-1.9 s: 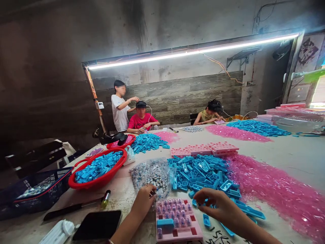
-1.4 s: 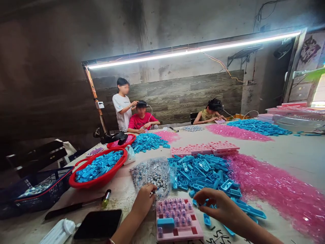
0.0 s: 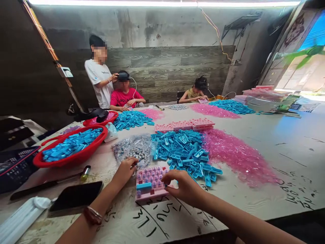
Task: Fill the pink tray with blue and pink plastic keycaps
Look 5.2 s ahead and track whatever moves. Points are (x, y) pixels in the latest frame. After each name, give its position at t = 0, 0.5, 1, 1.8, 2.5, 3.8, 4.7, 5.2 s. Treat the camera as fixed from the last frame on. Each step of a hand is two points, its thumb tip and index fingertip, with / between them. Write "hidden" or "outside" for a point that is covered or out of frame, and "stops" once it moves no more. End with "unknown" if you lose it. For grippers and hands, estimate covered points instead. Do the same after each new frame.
right hand: (168, 189)/(162, 186) (156, 192)/(150, 193) (156, 193)/(150, 197) (154, 194)/(150, 194) (154, 191)/(152, 193) (152, 190)/(154, 192) (163, 162)/(152, 162) (164, 158)/(159, 160)

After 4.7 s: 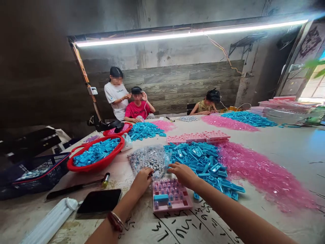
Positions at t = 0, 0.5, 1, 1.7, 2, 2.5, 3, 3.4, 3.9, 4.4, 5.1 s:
pink keyboard tray: (171, 196) (171, 196) (171, 196) (171, 196) (171, 196) (173, 192) (172, 190) (170, 189) (171, 187) (172, 194) (172, 195)
long blue keycap: hidden hidden (179, 187) (177, 189) (173, 195) (170, 202) stops
left hand: (148, 178)/(155, 174) (148, 177)/(155, 173) (175, 203)/(175, 184) (172, 193)/(174, 188) (171, 200)/(171, 197) (167, 207)/(168, 202) (165, 209)/(165, 207) (166, 208)/(163, 207) (165, 209)/(166, 206) stops
right hand: (178, 174)/(167, 173) (179, 170)/(175, 172) (189, 181)/(187, 182) (187, 194)/(182, 191) (186, 199)/(180, 196) (180, 204)/(176, 204) (181, 202)/(181, 213) (182, 202)/(181, 211) (179, 202)/(179, 209) (178, 202)/(177, 207) (177, 208)/(173, 206)

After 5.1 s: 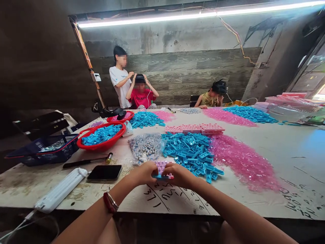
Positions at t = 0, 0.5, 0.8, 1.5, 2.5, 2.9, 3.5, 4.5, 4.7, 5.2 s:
short blue keycap: hidden hidden hidden hidden hidden hidden hidden (179, 162) (180, 172) (181, 177)
left hand: (156, 180)/(157, 178) (153, 179)/(155, 179) (154, 179)/(155, 181) (153, 179)/(157, 180) (153, 182)/(156, 179) (153, 180)/(154, 181) (147, 153)/(152, 153) (145, 158)/(150, 157) (145, 158)/(150, 155) (152, 157)/(154, 154)
right hand: (165, 180)/(162, 179) (166, 179)/(162, 179) (167, 178)/(166, 183) (165, 176)/(163, 179) (165, 176)/(163, 180) (166, 178)/(164, 182) (192, 156)/(190, 156) (182, 165)/(177, 158) (180, 176)/(177, 173) (178, 179)/(175, 180)

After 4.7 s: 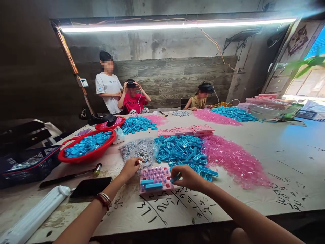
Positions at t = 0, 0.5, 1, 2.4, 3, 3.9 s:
left hand: (137, 166)/(143, 162) (145, 165)/(147, 162) (167, 186)/(168, 183) (168, 186)/(169, 192) (168, 186)/(169, 191) (170, 190)/(169, 191)
right hand: (176, 183)/(172, 180) (173, 186)/(171, 188) (178, 179)/(172, 179) (179, 175)/(175, 175) stops

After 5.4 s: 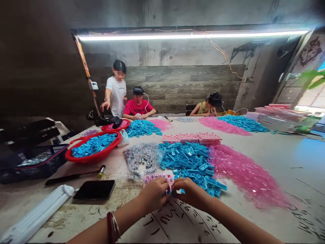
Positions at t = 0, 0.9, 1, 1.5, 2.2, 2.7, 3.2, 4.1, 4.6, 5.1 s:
short blue keycap: (171, 191) (170, 191) (171, 192) (170, 193) (171, 191) (171, 191) (171, 192) (171, 192) (171, 192) (174, 200)
left hand: (168, 196)/(169, 193) (166, 194)/(167, 197) (166, 194)/(168, 197) (167, 195)/(166, 199) (167, 195)/(167, 196) (156, 180)/(162, 179) (141, 170)/(146, 167) (145, 167)/(148, 166) (167, 175)/(170, 176) (163, 175)/(167, 177)

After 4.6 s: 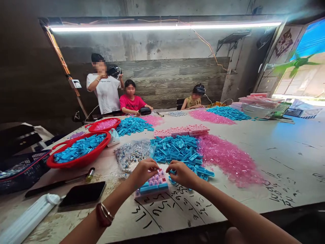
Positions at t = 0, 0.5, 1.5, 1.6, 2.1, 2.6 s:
pink keyboard tray: (152, 183) (152, 183) (161, 201) stops
long blue keycap: (149, 189) (148, 189) (158, 212) stops
short blue keycap: (162, 186) (166, 194) (175, 213) stops
left hand: (157, 171)/(160, 171) (154, 171)/(158, 173) (148, 186)/(151, 184) (148, 186)/(151, 184) (146, 187)/(151, 188) (146, 187)/(150, 187)
right hand: (172, 175)/(165, 174) (165, 186)/(158, 188) (181, 210)/(169, 218) (181, 210)/(169, 218) (181, 210)/(168, 216) (182, 209)/(168, 215)

